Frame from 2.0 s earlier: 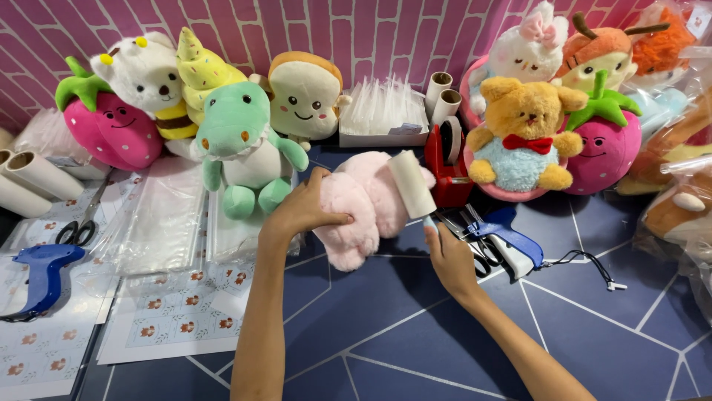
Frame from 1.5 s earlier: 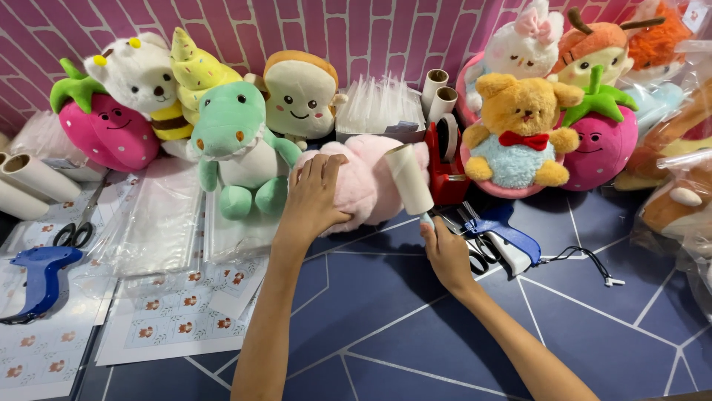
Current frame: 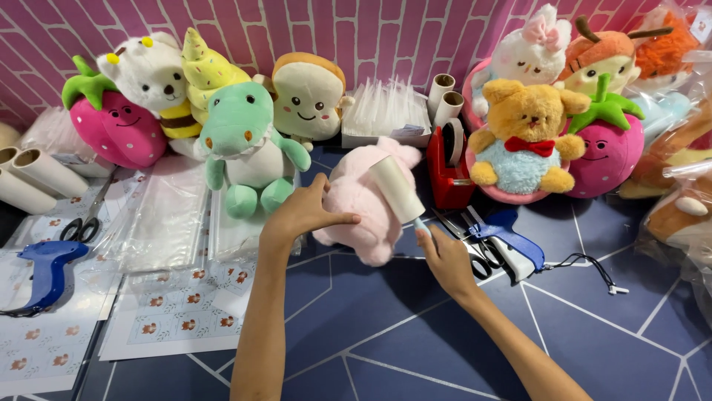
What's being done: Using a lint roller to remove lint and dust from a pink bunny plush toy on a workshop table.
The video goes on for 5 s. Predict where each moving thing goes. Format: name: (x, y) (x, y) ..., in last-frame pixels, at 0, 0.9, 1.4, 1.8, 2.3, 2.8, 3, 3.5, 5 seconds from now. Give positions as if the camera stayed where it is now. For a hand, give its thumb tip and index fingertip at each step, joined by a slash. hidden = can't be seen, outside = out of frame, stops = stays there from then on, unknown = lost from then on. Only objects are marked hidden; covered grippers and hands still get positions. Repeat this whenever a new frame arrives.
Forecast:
pink bunny plush toy: (365, 200) (371, 219) (374, 222) (360, 158) (343, 158) (340, 157) (340, 158) (344, 155) (351, 154)
lint roller with light blue handle: (400, 194) (405, 194) (412, 191) (429, 179) (416, 189) (406, 193) (403, 193) (384, 209) (383, 216)
left hand: (365, 220)/(328, 193) (345, 177)/(339, 174) (361, 194)/(340, 178) (363, 167)/(309, 129) (348, 163)/(301, 138) (349, 159)/(298, 141) (351, 161)/(302, 140) (353, 162)/(304, 139) (356, 164)/(312, 135)
right hand: (417, 230)/(420, 244) (431, 229)/(432, 245) (432, 224)/(442, 245) (445, 223)/(441, 237) (428, 231)/(420, 250) (420, 233)/(416, 250) (419, 231)/(418, 248) (408, 246)/(418, 243) (414, 242)/(425, 239)

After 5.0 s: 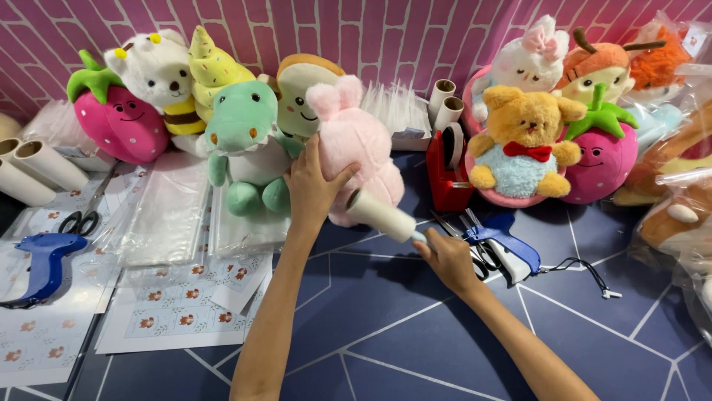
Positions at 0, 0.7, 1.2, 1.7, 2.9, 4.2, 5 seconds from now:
lint roller with light blue handle: (385, 218) (387, 216) (400, 203) (399, 205) (388, 214) (400, 207) (366, 239)
right hand: (415, 245)/(426, 242) (415, 243)/(427, 239) (422, 236)/(432, 232) (421, 237)/(432, 235) (415, 242)/(430, 244) (425, 237)/(436, 240) (400, 254)/(415, 253)

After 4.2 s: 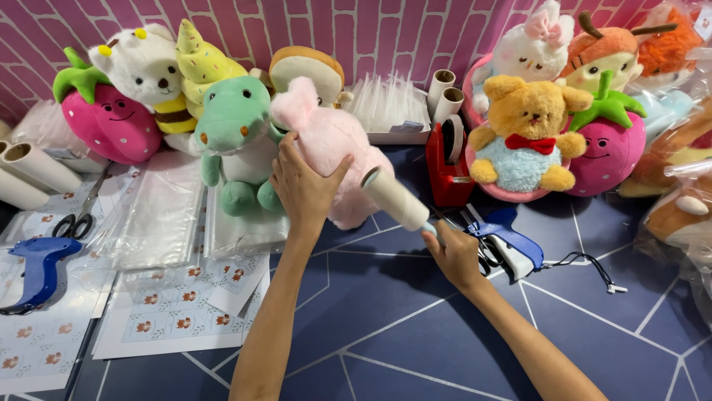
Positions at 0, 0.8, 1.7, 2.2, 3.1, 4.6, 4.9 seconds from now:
lint roller with light blue handle: (398, 203) (364, 237) (385, 210) (387, 208) (395, 200) (397, 203) (379, 217)
right hand: (424, 234)/(436, 236) (399, 252)/(414, 249) (413, 240)/(427, 238) (413, 238)/(427, 238) (419, 234)/(432, 233) (422, 235)/(433, 236) (409, 243)/(424, 243)

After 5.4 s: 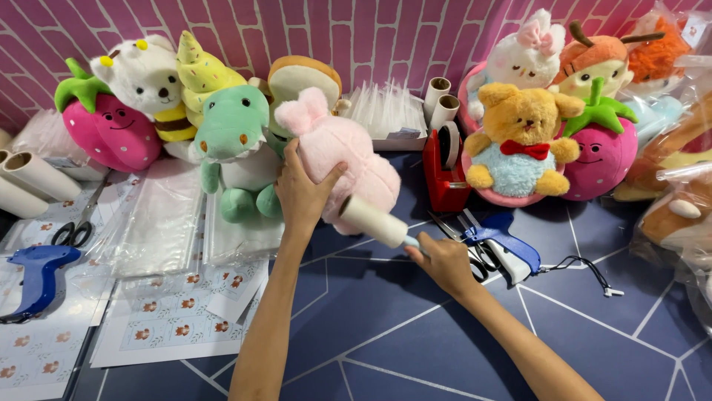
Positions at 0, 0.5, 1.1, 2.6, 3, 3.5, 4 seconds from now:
lint roller with light blue handle: (377, 223) (377, 223) (368, 236) (407, 191) (402, 198) (402, 198) (397, 200)
left hand: (347, 163)/(299, 141) (349, 164)/(301, 140) (341, 160)/(289, 151) (342, 175)/(298, 131) (333, 179)/(296, 137) (331, 175)/(295, 137) (322, 163)/(289, 143)
right hand: (406, 250)/(423, 249) (407, 249)/(422, 249) (400, 253)/(416, 254) (426, 228)/(433, 239) (416, 237)/(422, 248) stops

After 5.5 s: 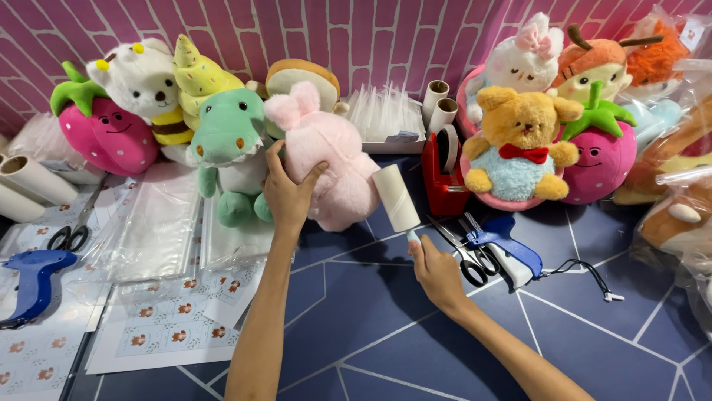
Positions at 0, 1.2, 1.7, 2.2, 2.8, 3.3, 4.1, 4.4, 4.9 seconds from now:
pink bunny plush toy: (329, 162) (329, 164) (330, 166) (341, 164) (363, 182) (367, 189) (374, 196) stops
lint roller with light blue handle: (398, 203) (400, 203) (405, 201) (415, 195) (399, 204) (411, 199) (423, 132) (404, 143) (406, 141)
left hand: (326, 161)/(283, 141) (334, 160)/(282, 146) (334, 160)/(282, 147) (344, 164)/(295, 144) (358, 197)/(333, 147) (359, 205)/(348, 154) (352, 218)/(348, 167) (352, 222)/(352, 175) (349, 220)/(353, 175)
right hand: (413, 242)/(413, 258) (415, 242)/(416, 257) (420, 238)/(423, 257) (429, 231)/(424, 249) (421, 239)/(422, 246) (430, 233)/(426, 242) (461, 166)/(466, 170) (450, 172)/(469, 177) (448, 170)/(466, 180)

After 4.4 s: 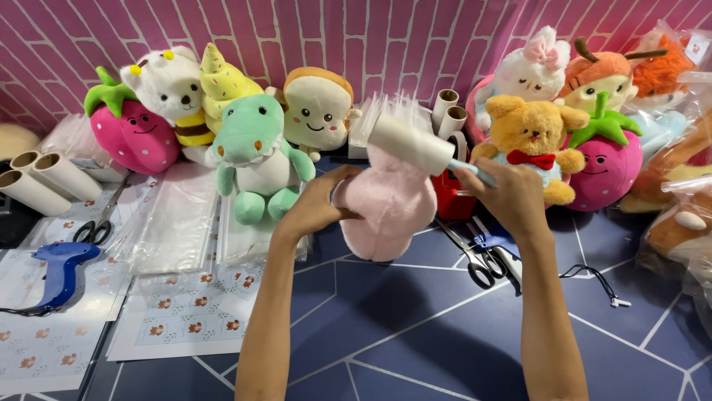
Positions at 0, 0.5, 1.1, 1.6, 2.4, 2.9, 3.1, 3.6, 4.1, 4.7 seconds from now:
lint roller with light blue handle: (416, 146) (418, 144) (415, 193) (414, 174) (407, 182) (407, 183) (435, 121) (443, 124) (415, 195) (399, 186)
right hand: (460, 174)/(478, 179) (459, 172)/(476, 182) (463, 202)/(481, 227) (461, 191)/(475, 212) (453, 194)/(468, 208) (452, 193)/(464, 202) (468, 159)/(489, 173) (475, 159)/(495, 175) (463, 203)/(476, 223) (447, 195)/(463, 213)

